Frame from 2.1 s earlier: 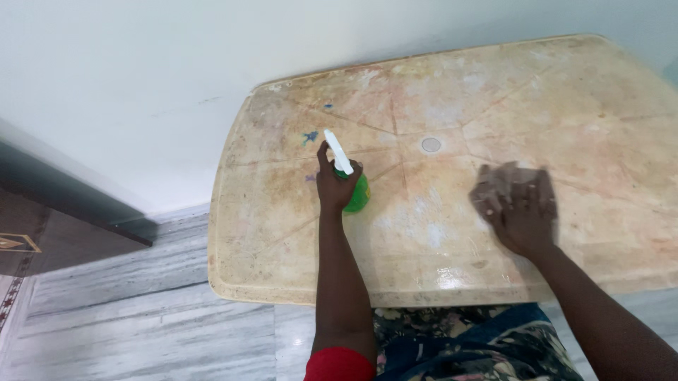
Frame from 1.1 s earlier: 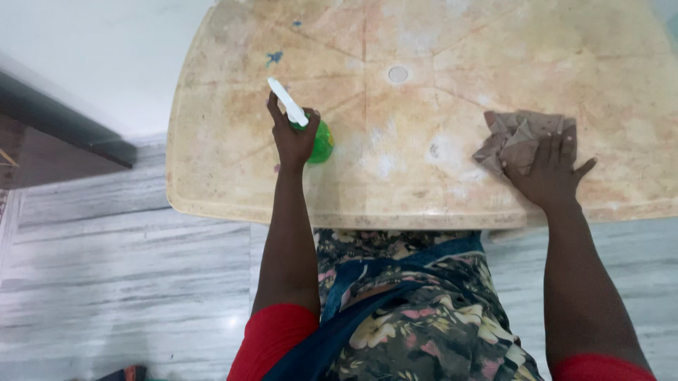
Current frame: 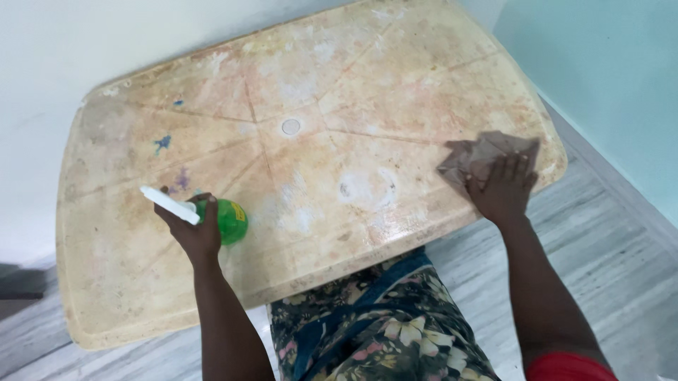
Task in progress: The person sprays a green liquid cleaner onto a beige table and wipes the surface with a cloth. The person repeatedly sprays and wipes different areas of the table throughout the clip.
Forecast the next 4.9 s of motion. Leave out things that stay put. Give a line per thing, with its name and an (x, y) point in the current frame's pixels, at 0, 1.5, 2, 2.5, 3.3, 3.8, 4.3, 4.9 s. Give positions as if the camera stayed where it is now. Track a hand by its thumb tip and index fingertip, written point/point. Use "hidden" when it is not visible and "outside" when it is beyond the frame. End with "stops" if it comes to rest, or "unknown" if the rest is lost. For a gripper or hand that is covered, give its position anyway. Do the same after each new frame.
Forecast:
green spray bottle with white nozzle: (215, 217) (215, 199) (205, 200) (204, 205) (208, 206) (213, 207) (254, 221) (277, 169)
brown cleaning cloth: (487, 164) (282, 37) (279, 102) (434, 112) (305, 206) (389, 170) (293, 222) (296, 230)
left hand: (213, 201)/(162, 188) (231, 199)/(192, 173) (213, 192)/(175, 167) (210, 191)/(168, 169) (212, 186)/(157, 171) (216, 185)/(161, 173) (264, 213)/(219, 177) (242, 203)/(220, 182)
right hand: (465, 178)/(498, 154) (268, 57)/(282, 35) (275, 123)/(288, 91) (408, 125)/(442, 103) (308, 235)/(308, 195) (372, 193)/(390, 159) (266, 249)/(254, 178) (278, 168)/(276, 111)

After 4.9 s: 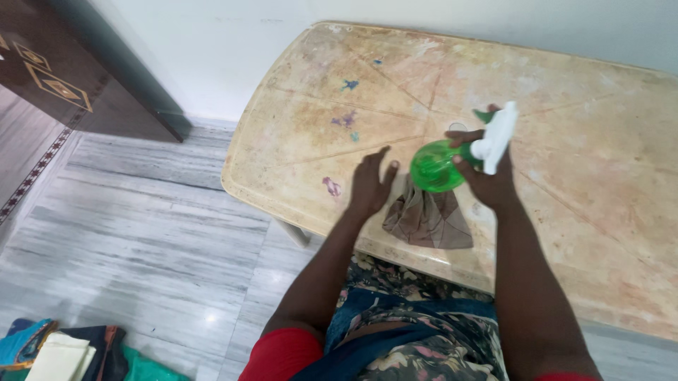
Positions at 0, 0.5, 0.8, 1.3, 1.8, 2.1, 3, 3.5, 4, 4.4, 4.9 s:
green spray bottle with white nozzle: (453, 161) (516, 170) (511, 164) (512, 162) (515, 172) (514, 182) (504, 173) (503, 204) (501, 200) (488, 196) (374, 153)
brown cleaning cloth: (427, 217) (414, 185) (302, 150) (433, 111) (492, 75) (390, 45) (273, 159) (426, 206) (305, 173) (413, 205) (414, 209)
left hand: (402, 171)/(395, 146) (431, 194)/(428, 170) (324, 151)/(315, 133) (454, 120)/(447, 95) (508, 83)/(510, 61) (402, 42)/(392, 26) (292, 150)/(270, 135) (447, 216)/(441, 187) (331, 170)/(313, 148) (455, 220)/(434, 168) (393, 177)/(351, 117)
right hand: (454, 160)/(488, 116) (511, 161)/(545, 132) (505, 153)/(533, 122) (508, 153)/(528, 123) (509, 168)/(530, 141) (508, 183)/(531, 156) (503, 159)/(526, 134) (502, 185)/(533, 165) (505, 183)/(539, 163) (487, 176)/(507, 147) (388, 171)/(400, 123)

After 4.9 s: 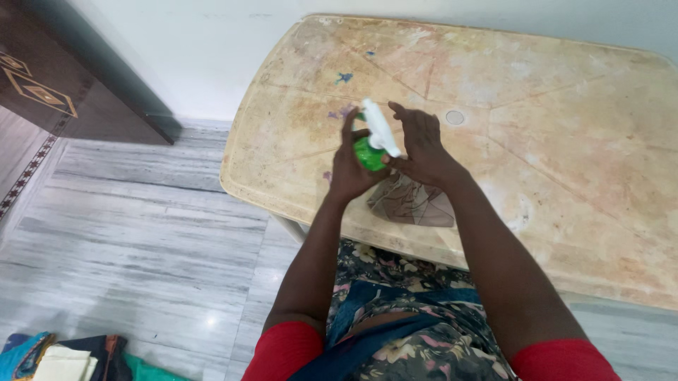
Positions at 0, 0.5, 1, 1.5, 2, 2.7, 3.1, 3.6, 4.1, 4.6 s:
green spray bottle with white nozzle: (374, 146) (340, 163) (343, 165) (346, 170) (351, 166) (348, 164) (352, 163) (349, 169) stops
brown cleaning cloth: (413, 199) (469, 189) (494, 192) (433, 176) (526, 193) (518, 213) (498, 214) (460, 247) (551, 269) (509, 264)
left hand: (393, 169)/(351, 111) (352, 154)/(314, 127) (353, 155)/(312, 128) (359, 160)/(332, 124) (361, 155)/(332, 122) (360, 151)/(329, 120) (362, 151)/(330, 121) (357, 156)/(327, 125) (360, 158)/(330, 127) (350, 162)/(327, 135)
right hand: (387, 163)/(398, 116) (449, 192)/(483, 168) (463, 185)/(494, 165) (416, 181)/(436, 158) (494, 180)/(529, 167) (494, 216)/(527, 198) (475, 214)/(501, 191) (445, 254)/(453, 226) (525, 270)/(540, 246) (493, 269)/(505, 242)

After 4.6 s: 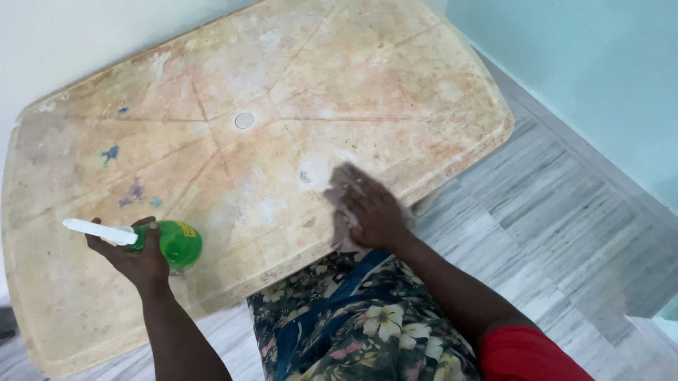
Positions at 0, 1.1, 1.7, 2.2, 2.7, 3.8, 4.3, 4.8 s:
green spray bottle with white nozzle: (161, 240) (154, 229) (156, 226) (151, 247) (115, 266) (119, 264) (119, 261) (125, 258)
brown cleaning cloth: (362, 206) (309, 207) (382, 131) (330, 175) (227, 257) (243, 197) (373, 110) (248, 164)
left hand: (155, 230)/(99, 225) (152, 212)/(82, 212) (159, 208)/(92, 201) (156, 225)/(114, 201) (111, 244)/(55, 236) (110, 245)/(53, 235) (116, 243)/(56, 233) (121, 242)/(67, 230)
right hand: (350, 224)/(344, 195) (295, 237)/(281, 204) (372, 138)/(391, 110) (306, 188)/(316, 156) (226, 280)/(208, 250) (234, 217)/(227, 185) (355, 119)/(367, 92) (233, 188)/(229, 155)

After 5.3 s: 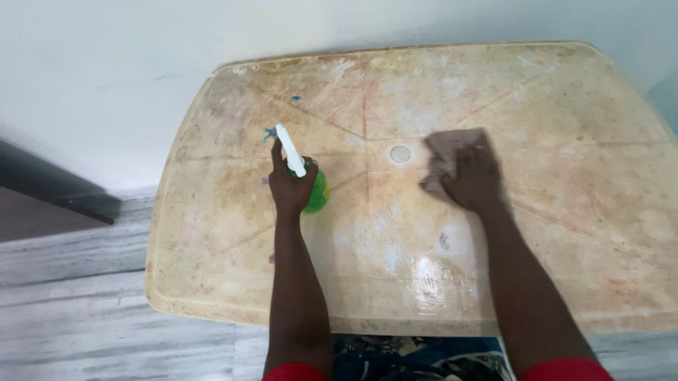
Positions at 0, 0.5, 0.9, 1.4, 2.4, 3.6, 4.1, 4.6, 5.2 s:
green spray bottle with white nozzle: (307, 180) (313, 179) (313, 176) (313, 173) (317, 173) (313, 227) (246, 242) stops
brown cleaning cloth: (459, 164) (449, 155) (395, 164) (602, 182) (556, 201) (387, 247) (481, 214) (345, 283) (517, 220)
left hand: (312, 166)/(278, 139) (322, 161)/(290, 130) (320, 163)/(294, 130) (323, 159)/(293, 127) (325, 160)/(296, 128) (320, 208)/(283, 175) (251, 222)/(202, 199) stops
right hand: (445, 173)/(464, 148) (423, 157)/(448, 137) (385, 171)/(395, 143) (578, 176)/(625, 167) (527, 207)/(561, 189) (371, 274)/(375, 234) (459, 225)/(486, 198) (339, 312)/(336, 269) (493, 225)/(527, 200)

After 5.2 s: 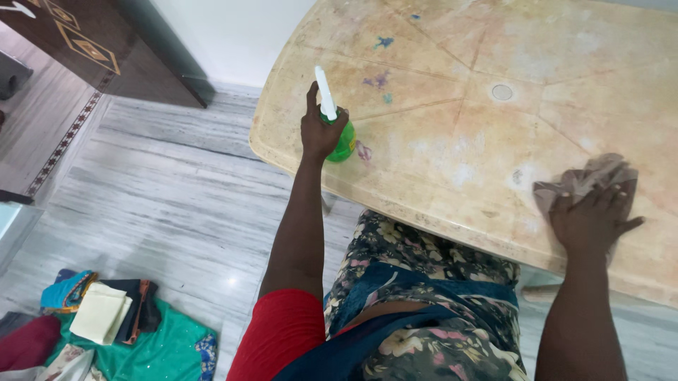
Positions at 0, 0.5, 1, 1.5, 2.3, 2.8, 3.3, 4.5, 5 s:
green spray bottle with white nozzle: (336, 129) (334, 133) (347, 128) (405, 88) (410, 82) (429, 92) (408, 81) (392, 141) (390, 155)
brown cleaning cloth: (588, 194) (423, 195) outside (467, 148) (668, 104) (445, 53) (498, 48) (453, 186) (658, 231)
left hand: (345, 113)/(314, 81) (341, 115)/(312, 84) (356, 107)/(325, 78) (417, 72)/(389, 39) (424, 75)/(415, 46) (445, 95)/(454, 64) (421, 75)/(416, 46) (407, 125)/(397, 92) (404, 141)/(394, 109)
right hand: (561, 191)/(607, 179) (411, 209)/(423, 180) (670, 231)/outside (448, 161)/(465, 136) (640, 86)/outside (427, 62)/(440, 42) (488, 62)/(508, 45) (437, 203)/(452, 173) (636, 233)/outside

